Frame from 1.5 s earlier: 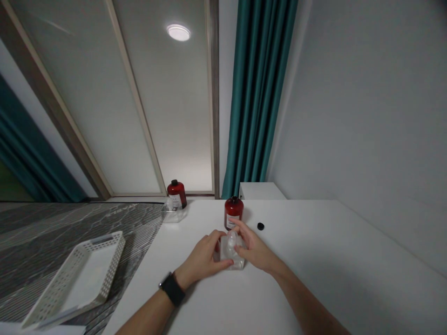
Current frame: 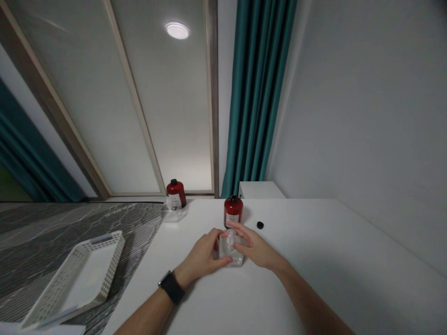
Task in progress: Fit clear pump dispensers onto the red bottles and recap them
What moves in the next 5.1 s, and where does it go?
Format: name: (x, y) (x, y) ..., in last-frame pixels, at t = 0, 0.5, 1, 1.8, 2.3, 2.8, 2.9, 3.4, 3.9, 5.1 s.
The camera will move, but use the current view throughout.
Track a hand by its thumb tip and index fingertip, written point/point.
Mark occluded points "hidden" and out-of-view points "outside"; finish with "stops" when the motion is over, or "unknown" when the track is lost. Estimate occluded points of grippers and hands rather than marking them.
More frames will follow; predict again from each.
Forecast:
clear square pump dispenser bottle: (230, 248) (229, 247) (229, 246) (229, 245) (230, 245) (230, 247) (230, 247) (215, 234) (206, 222) (204, 219)
left hand: (229, 259)/(226, 239) (230, 256)/(225, 237) (230, 256)/(224, 237) (218, 238)/(221, 234) (218, 237)/(222, 236) (224, 254)/(224, 234) (223, 256)/(223, 235) (209, 242)/(209, 225) (201, 229)/(199, 213) (213, 239)/(218, 236)
right hand: (231, 246)/(225, 223) (230, 245)/(226, 223) (230, 244)/(225, 221) (231, 262)/(227, 223) (231, 259)/(228, 226) (230, 257)/(229, 226) (229, 258)/(228, 227) (232, 247)/(226, 229) (234, 244)/(227, 233) (235, 207)/(236, 200)

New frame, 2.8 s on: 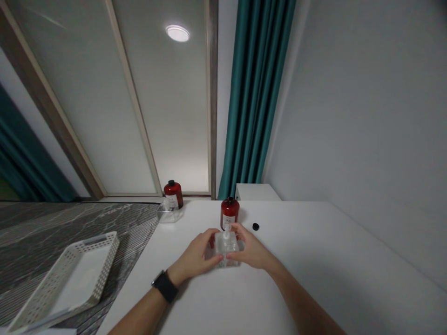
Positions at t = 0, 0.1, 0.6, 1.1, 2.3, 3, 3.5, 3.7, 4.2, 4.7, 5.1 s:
clear square pump dispenser bottle: (226, 248) (226, 249) (211, 236) (203, 224) (201, 220) stops
red bottle with white label: (230, 213) (230, 213) (230, 213) (230, 213) (228, 217) (223, 244) stops
small black screw cap: (256, 226) (256, 226) (256, 226) (256, 226) (256, 226) (256, 226) (256, 226) (256, 226) (257, 225) (245, 226) (244, 226)
left hand: (220, 255)/(221, 235) (219, 257)/(220, 237) (206, 243)/(206, 226) (198, 230)/(196, 215) (210, 240)/(215, 237) (223, 246)/(221, 223) (221, 245)/(220, 223) (221, 244)/(220, 223) (220, 243)/(220, 223) (222, 245)/(221, 223) (223, 245)/(222, 224)
right hand: (226, 258)/(226, 227) (225, 259)/(224, 228) (228, 248)/(223, 231) (230, 246)/(224, 234) (232, 208)/(233, 202) (228, 240)/(226, 220) (260, 218)/(257, 216) (257, 222)/(256, 217) (255, 227)/(253, 220) (243, 230)/(239, 223) (246, 221)/(242, 225)

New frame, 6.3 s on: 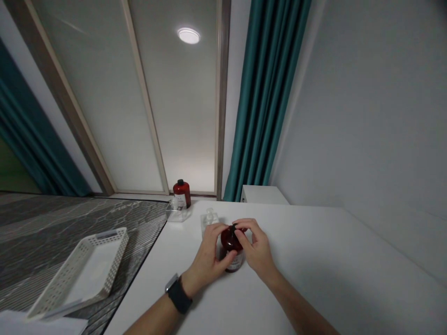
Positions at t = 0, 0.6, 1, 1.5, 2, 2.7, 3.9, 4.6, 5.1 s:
right hand: (238, 229)/(235, 230) (240, 238)/(237, 232) (240, 240)/(238, 234) (241, 242)/(238, 235) (241, 242)/(239, 230) (242, 242)/(240, 229) (239, 235)/(236, 221) stops

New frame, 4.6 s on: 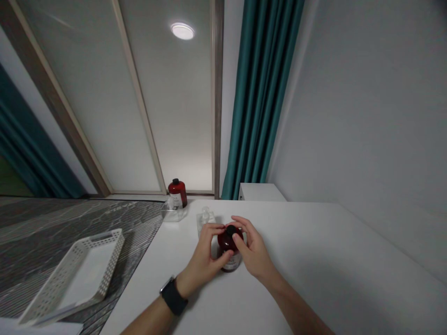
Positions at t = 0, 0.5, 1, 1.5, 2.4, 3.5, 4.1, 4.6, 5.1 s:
clear square pump dispenser bottle: (205, 220) (205, 220) (205, 220) (205, 220) (206, 223) (206, 223) (215, 230) (224, 238) (235, 240)
red bottle with white label: (230, 248) (230, 248) (231, 247) (231, 248) (239, 229) (234, 203) stops
small black screw cap: (230, 230) (231, 231) (232, 230) (233, 230) (242, 211) (235, 189) stops
left hand: (228, 249)/(226, 232) (229, 249)/(226, 233) (231, 249)/(227, 232) (221, 245)/(226, 231) (206, 228)/(204, 217) (206, 228)/(204, 218) (214, 237)/(212, 222) (223, 246)/(222, 229) (230, 254)/(229, 227)
right hand: (233, 233)/(230, 219) (233, 234)/(231, 217) (234, 235)/(233, 216) (235, 242)/(232, 226) (244, 221)/(243, 210) (243, 198)/(247, 188) (227, 241)/(227, 217) (226, 251)/(226, 220) (240, 254)/(236, 221)

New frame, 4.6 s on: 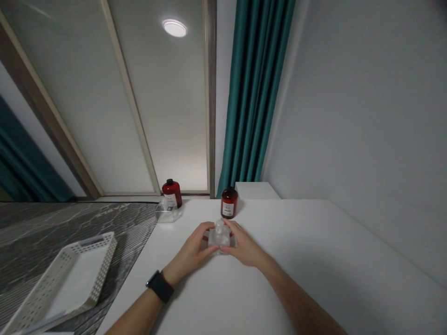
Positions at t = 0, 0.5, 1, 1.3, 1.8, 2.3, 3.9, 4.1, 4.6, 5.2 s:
clear square pump dispenser bottle: (219, 236) (231, 238) (261, 230) (280, 221) (287, 208) (288, 199) stops
left hand: (218, 245)/(217, 228) (225, 252)/(224, 226) (259, 245)/(260, 220) (278, 233)/(281, 213) (284, 218)/(284, 202) (286, 208)/(282, 192) (284, 206)/(279, 188) (283, 206)/(278, 188) (283, 203)/(280, 190) (282, 207)/(284, 205)
right hand: (221, 249)/(221, 219) (235, 252)/(231, 219) (266, 242)/(262, 214) (285, 231)/(281, 207) (299, 220)/(300, 202) (302, 216)/(304, 203) (305, 216)/(307, 203) (304, 215)/(305, 204) (305, 215)/(304, 206) (297, 215)/(293, 205)

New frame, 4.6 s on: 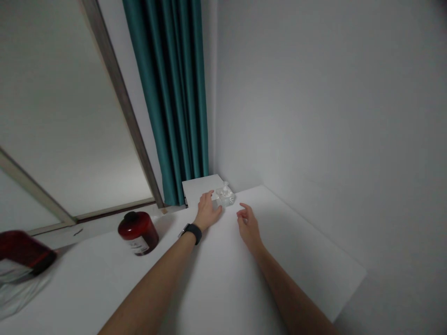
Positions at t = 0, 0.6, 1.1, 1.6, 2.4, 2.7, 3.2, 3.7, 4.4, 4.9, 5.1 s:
red bottle with white label: (20, 257) (20, 257) (20, 257) (20, 257) (20, 257) (20, 257) (21, 258) (33, 263) (88, 288) (92, 298) (94, 298)
clear square pump dispenser bottle: (14, 296) (14, 296) (14, 296) (14, 296) (14, 296) (14, 296) (14, 296) (32, 299) outside outside outside
left hand: (219, 207)/(215, 192) (209, 222)/(212, 218) (153, 252)/(159, 249) (68, 305)/(80, 301) (47, 325)/(60, 309) outside outside outside/(21, 242) (46, 289)/(67, 266) (48, 308)/(70, 280) (52, 308)/(71, 280)
right hand: (240, 217)/(239, 205) (228, 224)/(224, 212) (173, 244)/(170, 231) (118, 289)/(117, 275) (123, 312)/(112, 303) (120, 317)/(109, 309) (115, 328)/(99, 323) outside/(89, 334) outside/(85, 329) outside outside

